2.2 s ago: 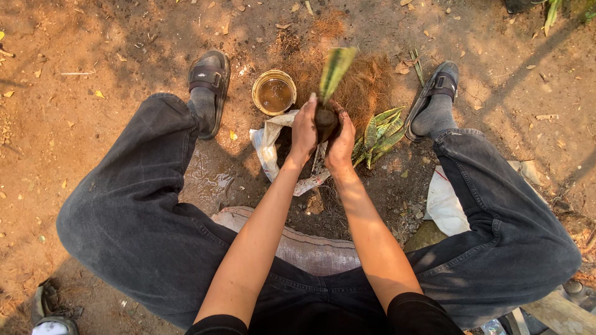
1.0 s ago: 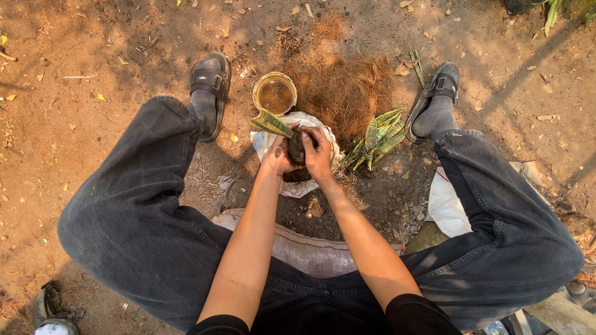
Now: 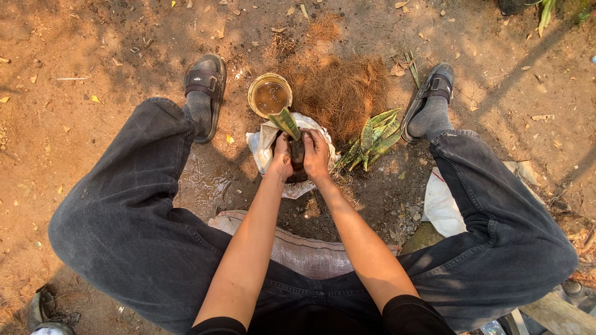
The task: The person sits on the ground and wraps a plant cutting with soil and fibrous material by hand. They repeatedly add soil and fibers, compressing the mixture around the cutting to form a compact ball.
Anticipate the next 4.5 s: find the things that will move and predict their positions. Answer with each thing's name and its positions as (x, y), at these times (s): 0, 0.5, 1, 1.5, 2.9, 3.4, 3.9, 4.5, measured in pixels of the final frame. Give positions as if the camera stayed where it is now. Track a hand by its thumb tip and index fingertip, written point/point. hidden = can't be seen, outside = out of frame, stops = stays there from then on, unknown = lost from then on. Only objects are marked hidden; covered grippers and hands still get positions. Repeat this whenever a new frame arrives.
soil ball with snake plant cutting: (297, 149) (308, 137) (310, 139) (317, 138) (300, 130) (312, 138) stops
left hand: (289, 129)/(302, 134) (292, 125)/(306, 129) (295, 120)/(303, 124) (300, 113)/(312, 110) (305, 113)/(300, 116) (329, 130)/(320, 125) (334, 130)/(319, 133) (325, 119)/(312, 114)
right hand: (306, 133)/(299, 132) (326, 127)/(314, 130) (315, 128)/(309, 129) (333, 123)/(317, 125) (328, 121)/(316, 115) (331, 125)/(310, 120) (318, 123)/(298, 129) (321, 122)/(304, 118)

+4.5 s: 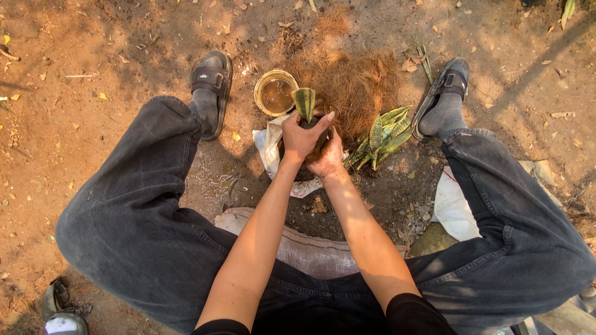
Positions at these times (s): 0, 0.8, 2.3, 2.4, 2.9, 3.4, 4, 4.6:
soil ball with snake plant cutting: (315, 137) (313, 138) (309, 130) (308, 127) (324, 116) (336, 129) (312, 169) (315, 160)
left hand: (333, 117)/(320, 112) (331, 124)/(321, 110) (312, 104)/(308, 107) (319, 105)/(309, 108) (327, 105)/(319, 97) (325, 101)/(336, 88) (301, 145)/(311, 146) (301, 140)/(311, 145)
right hand: (329, 120)/(311, 115) (324, 118)/(300, 120) (321, 121)/(315, 114) (321, 121)/(317, 113) (353, 115)/(335, 103) (326, 122)/(329, 111) (303, 176)/(314, 152) (309, 157)/(314, 147)

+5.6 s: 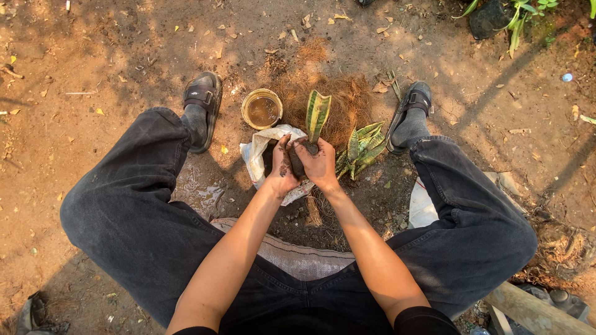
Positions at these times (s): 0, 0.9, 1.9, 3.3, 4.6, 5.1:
soil ball with snake plant cutting: (304, 156) (302, 142) (307, 150) (307, 146) (297, 141) (303, 145)
left hand: (286, 132)/(308, 136) (291, 123)/(298, 130) (282, 125)/(308, 130) (275, 133)/(287, 123) (277, 123)/(292, 125) (282, 126)/(303, 131)
right hand: (297, 146)/(298, 143) (318, 134)/(310, 124) (323, 134)/(314, 125) (276, 179)/(277, 166) (341, 136)/(336, 124) (316, 148)/(325, 121)

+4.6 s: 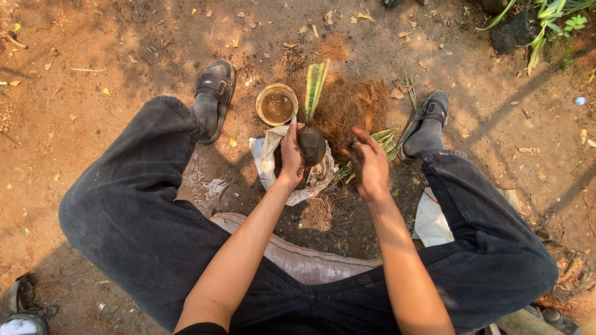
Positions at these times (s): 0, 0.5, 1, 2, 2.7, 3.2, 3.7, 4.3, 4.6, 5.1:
soil ball with snake plant cutting: (310, 145) (317, 150) (322, 152) (323, 158) (320, 156) (314, 149) (306, 148) (313, 149) (308, 150) (308, 152)
left hand: (291, 124)/(306, 127) (297, 128)/(317, 136) (326, 139)/(330, 138) (315, 132)/(330, 140) (308, 130)/(321, 135) (297, 126)/(310, 129) (287, 126)/(301, 126) (298, 124)/(310, 126) (287, 122)/(306, 128) (295, 125)/(303, 137)
right hand: (358, 145)/(353, 131) (334, 157)/(345, 129) (339, 141)/(342, 125) (331, 148)/(344, 125) (320, 154)/(335, 126) (319, 174)/(316, 170) (279, 181)/(280, 176) (295, 172)/(296, 167) (299, 171)/(293, 163) (323, 157)/(327, 138)

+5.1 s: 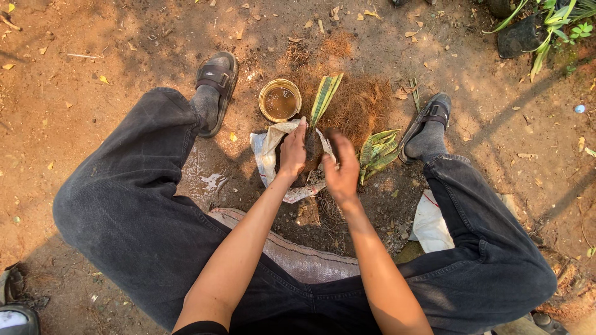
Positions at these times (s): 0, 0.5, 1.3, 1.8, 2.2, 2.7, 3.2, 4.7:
soil ball with snake plant cutting: (311, 149) (314, 148) (315, 150) (318, 155) (324, 156) (321, 157) (329, 159) (326, 156)
left hand: (299, 121)/(306, 133) (316, 125)/(323, 135) (326, 140)/(321, 135) (323, 136)/(326, 137) (330, 142)/(332, 141) (328, 136)/(328, 135) (340, 161)/(338, 144) (311, 133)/(323, 153)
right hand: (327, 155)/(332, 136) (322, 151)/(323, 136) (332, 141)/(335, 125) (335, 141)/(331, 130) (338, 139)/(332, 129) (334, 143)/(337, 123) (343, 139)/(338, 129) (322, 143)/(325, 139)

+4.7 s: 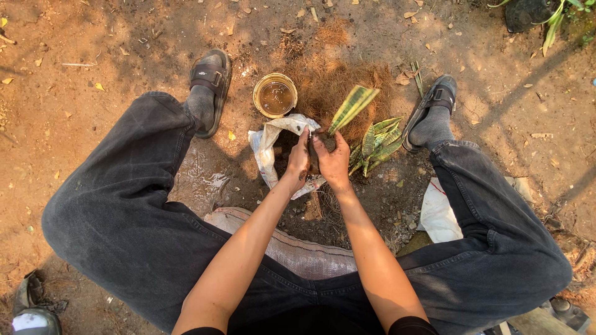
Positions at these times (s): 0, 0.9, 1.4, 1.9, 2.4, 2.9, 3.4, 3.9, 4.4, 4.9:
soil ball with snake plant cutting: (321, 151) (322, 146) (324, 142) (327, 139) (310, 140) (312, 146) (307, 152) (315, 149) stops
left hand: (304, 128)/(319, 147) (309, 123)/(307, 122) (331, 148)/(320, 130) (329, 153)/(320, 127) (288, 114)/(306, 130) (290, 127)/(304, 135) (290, 131)/(306, 138) (298, 127)/(311, 138) (298, 131)/(316, 135) (293, 130)/(302, 147)
right hand: (314, 139)/(318, 134) (335, 131)/(324, 129) (339, 126)/(332, 122) (348, 122)/(332, 119) (318, 133)/(314, 124) (303, 139)/(311, 134) (302, 148)/(306, 140) (313, 133)/(315, 132) (307, 138)/(308, 137) (309, 134)/(310, 135)

